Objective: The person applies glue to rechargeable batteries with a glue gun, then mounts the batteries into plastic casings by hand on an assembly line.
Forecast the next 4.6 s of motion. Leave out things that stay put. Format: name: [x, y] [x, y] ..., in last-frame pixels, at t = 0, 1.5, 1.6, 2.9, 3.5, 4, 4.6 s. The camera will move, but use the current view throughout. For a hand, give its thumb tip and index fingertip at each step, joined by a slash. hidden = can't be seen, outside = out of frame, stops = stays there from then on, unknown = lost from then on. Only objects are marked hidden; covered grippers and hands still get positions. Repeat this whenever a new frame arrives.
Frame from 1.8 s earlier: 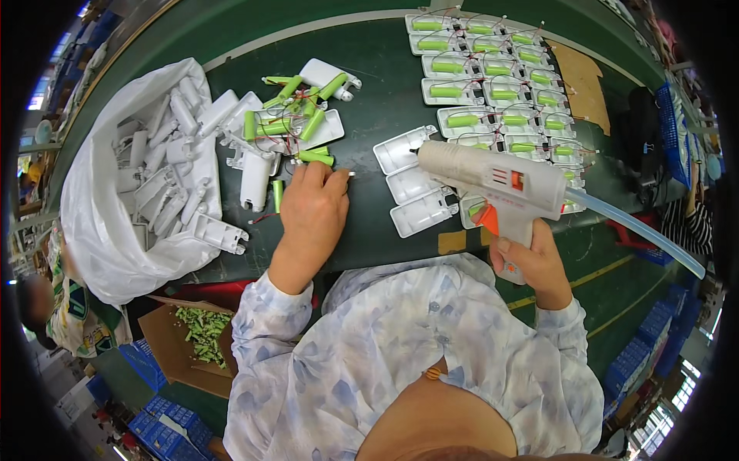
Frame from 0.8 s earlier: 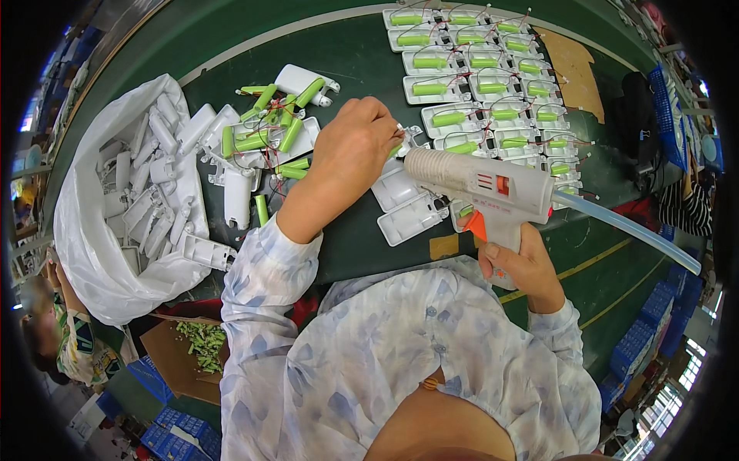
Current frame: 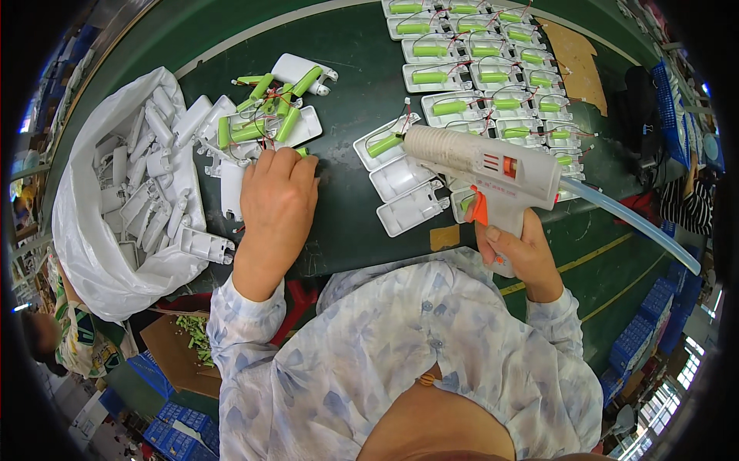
white hot glue gun with orange trigger: [499, 175] [503, 209] [503, 210] [508, 217] [509, 209] [504, 213] [508, 238]
green battery with wire lead: hidden [342, 211] [343, 207] [398, 174] stops
left hand: [312, 178]/[315, 164] [344, 215]/[337, 182] [343, 216]/[340, 186] [392, 164]/[398, 158] [352, 175]/[354, 158] [303, 159]/[298, 149] [310, 222]/[313, 210]
right hand: [489, 229]/[474, 212] [498, 264]/[484, 237] [497, 263]/[483, 237] [503, 269]/[483, 234] [500, 262]/[484, 233] [494, 268]/[481, 241] [505, 288]/[490, 256]

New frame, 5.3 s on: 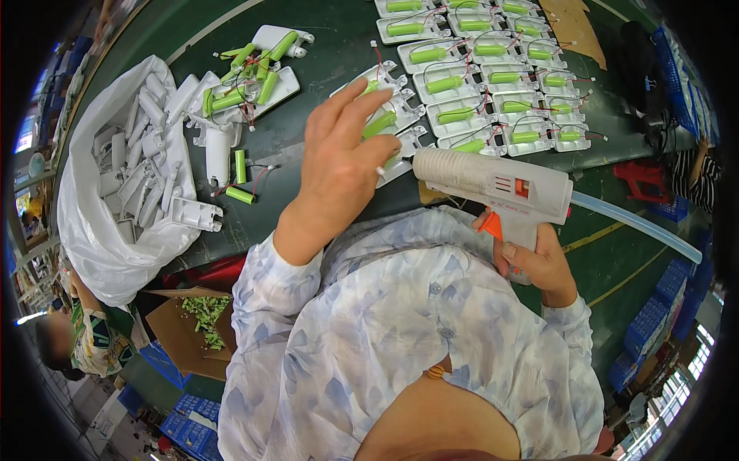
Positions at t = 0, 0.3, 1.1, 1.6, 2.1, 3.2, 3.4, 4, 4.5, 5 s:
white hot glue gun with orange trigger: [508, 192] [510, 192] [512, 188] [518, 166] [518, 146] [520, 143] [520, 143] [525, 144] [525, 147] [530, 153]
white plastic casing: [373, 85] [373, 85] [373, 85] [334, 55] [325, 31] [325, 36] [320, 27] outside outside outside
white plastic casing: [387, 120] [387, 120] [387, 120] [350, 85] [338, 56] [339, 61] [331, 52] outside outside outside
white plastic casing: [398, 158] [398, 158] [392, 152] [365, 114] [355, 83] [359, 88] [344, 78] [334, 19] [341, 20] [370, 10]
green battery with wire lead: [368, 89] [368, 89] [368, 89] [330, 59] [318, 34] [320, 38] [314, 29] outside outside outside
green battery with wire lead: [380, 124] [380, 124] [380, 124] [342, 87] [331, 57] [333, 62] [324, 53] outside [327, 2] outside
green battery with wire lead: hidden hidden [390, 153] [359, 116] [350, 84] [353, 89] [338, 80] [327, 19] [333, 21] [362, 12]
left hand: [380, 148]/[389, 143] [390, 146]/[398, 136] [369, 185]/[366, 162] [340, 150]/[334, 127] [317, 105]/[299, 75] [340, 126]/[330, 109] [324, 105]/[316, 101] outside/[278, 2] outside outside
right hand: [504, 247]/[490, 207] [505, 249]/[490, 210] [505, 244]/[487, 224] [514, 226]/[487, 197] [516, 206]/[489, 172] [522, 204]/[493, 167] [520, 205]/[491, 170] [524, 204]/[494, 166] [524, 207]/[495, 171] [525, 213]/[496, 176]

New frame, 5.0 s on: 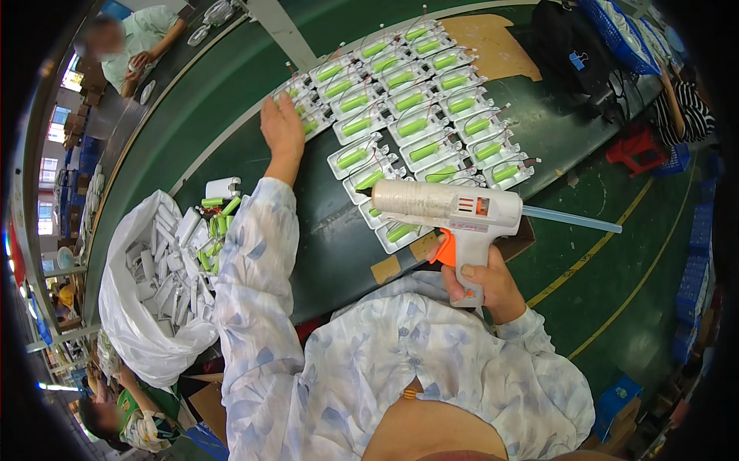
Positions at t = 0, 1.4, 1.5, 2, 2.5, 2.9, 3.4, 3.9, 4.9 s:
white hot glue gun with orange trigger: [462, 213] [504, 218] [499, 215] [494, 194] [456, 194] [458, 180] [436, 181] [430, 182] [449, 184]
white plastic casing: [248, 220] [248, 220] [248, 220] [248, 220] [267, 218] [331, 217] [342, 218] stops
white plastic casing: [189, 224] [189, 224] [189, 224] [189, 224] [189, 224] [189, 224] [194, 221] [209, 220] [306, 201]
white plastic casing: [200, 233] [200, 233] [200, 233] [200, 233] [200, 233] [200, 233] [200, 233] [200, 233] [275, 217]
left hand: [283, 95]/[272, 96] [372, 146]/[332, 127] [378, 141]/[337, 125] [395, 160]/[356, 137] [276, 228]/[275, 224] [323, 220]/[326, 211] [201, 240]/[188, 216] [212, 234]/[200, 215] [266, 223]/[262, 215]
right hand: [466, 270]/[439, 244] [498, 273]/[474, 236] [495, 272]/[471, 235] [500, 258]/[473, 218] [465, 258]/[435, 221] [468, 243]/[441, 207] [452, 247]/[426, 210] [443, 248]/[420, 210] [455, 245]/[428, 210]

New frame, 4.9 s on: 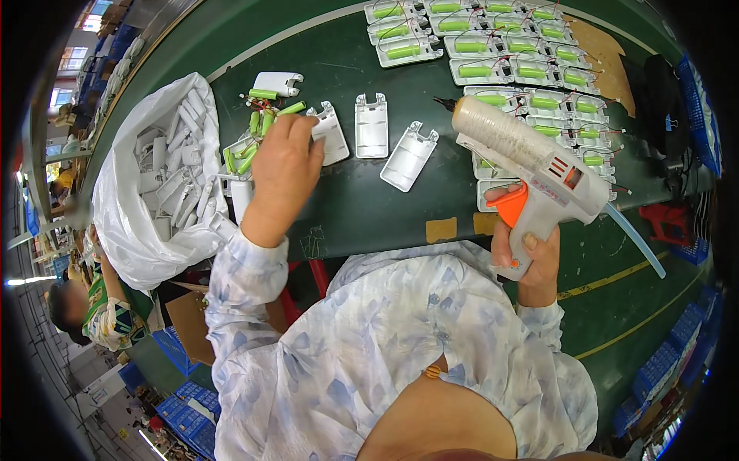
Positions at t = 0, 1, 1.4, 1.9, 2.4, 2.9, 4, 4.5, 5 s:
white hot glue gun with orange trigger: [543, 173] [540, 177] [542, 177] [530, 164] [517, 153] [515, 163] [508, 152] [513, 137] [503, 119]
white plastic casing: [409, 157] [409, 157] [413, 162] [429, 180] stops
white plastic casing: [371, 127] [400, 129] [401, 130] [419, 147] stops
white plastic casing: [329, 133] [377, 103] [373, 108] [402, 120] stops
white plastic casing: [277, 84] [277, 84] [277, 84] [277, 84] [296, 88] [394, 79] [393, 86] stops
green battery with wire lead: hidden hidden hidden hidden hidden hidden [281, 77] [328, 160] [321, 169]
left hand: [316, 137]/[315, 127] [384, 127]/[375, 116] [393, 159]/[380, 142] [310, 97]/[315, 86] [280, 91]/[286, 73] [374, 88]/[376, 79] [228, 102]/[220, 95] [333, 166]/[324, 157] [316, 143]/[309, 121]
right hand: [531, 236]/[507, 187] [532, 239]/[507, 190] [530, 237]/[508, 189] [516, 228]/[501, 183] [507, 216]/[494, 175] [504, 226]/[489, 184] [499, 212]/[483, 177] [508, 202]/[493, 166] [502, 189]/[488, 154]

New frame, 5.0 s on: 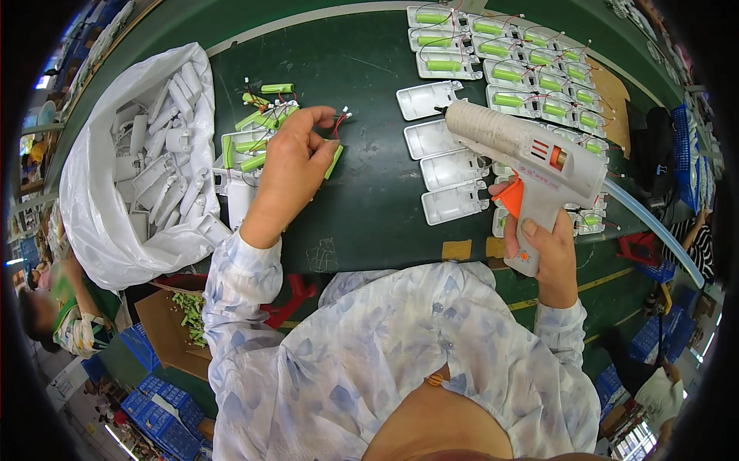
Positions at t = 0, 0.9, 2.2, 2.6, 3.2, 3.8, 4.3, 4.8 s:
white hot glue gun with orange trigger: [537, 159] [536, 155] [516, 135] [512, 134] [524, 139] [531, 144] [529, 137] [529, 167]
green battery with wire lead: hidden [314, 148] [345, 92] [356, 94] [374, 96] [432, 99] stops
green battery with wire lead: [333, 161] [333, 161] [333, 161] [333, 161] [333, 161] [333, 161] [359, 145] [382, 131]
left hand: [333, 145]/[329, 118] [325, 167]/[323, 120] [349, 87]/[342, 63] [352, 103]/[357, 82] [386, 85]/[386, 78] [434, 89]/[435, 76] [350, 174]/[357, 159] [379, 111]/[382, 110]
right hand: [527, 223]/[515, 186] [528, 217]/[512, 179] [512, 191]/[501, 173] [508, 186]/[501, 174] [519, 194]/[505, 169] [525, 197]/[511, 175] [522, 188]/[504, 170] [526, 219]/[510, 198]

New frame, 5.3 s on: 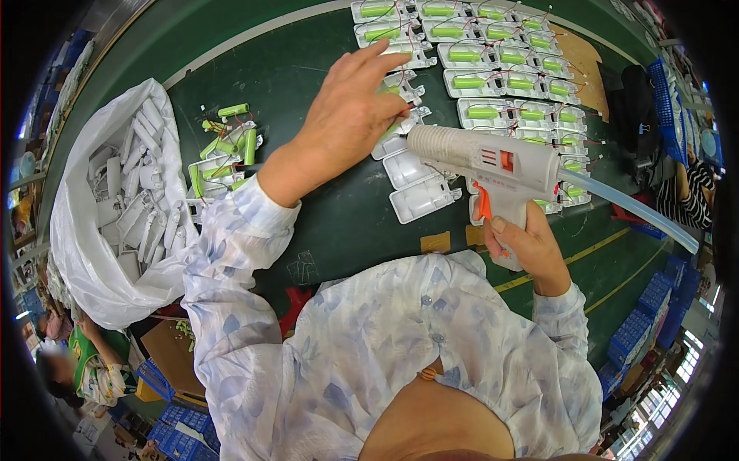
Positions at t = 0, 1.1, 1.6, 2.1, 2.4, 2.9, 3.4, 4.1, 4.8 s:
white hot glue gun with orange trigger: [494, 165] [506, 166] [517, 172] [507, 196] [512, 196] [516, 205] [517, 205] [513, 231] [514, 235]
green battery with wire lead: hidden hidden [182, 163] [335, 199] [372, 191] [421, 157] [412, 161] stops
green battery with wire lead: hidden [259, 184] [259, 184] [259, 184] [259, 184] [259, 184] [262, 177] [332, 189] [416, 207]
left hand: [397, 113]/[397, 107] [248, 150]/[241, 149] [204, 162]/[196, 145] [336, 203]/[335, 197] [370, 182]/[372, 177] [408, 158]/[413, 150] [278, 198]/[277, 186] [323, 192]/[320, 177] [409, 186]/[408, 181]
right hand: [494, 219]/[481, 210] [501, 218]/[484, 194] [514, 232]/[492, 202] [504, 251]/[490, 230] [508, 252]/[493, 227] [509, 255]/[495, 225] [508, 254]/[495, 229] [509, 278]/[495, 249] [507, 282]/[495, 254]

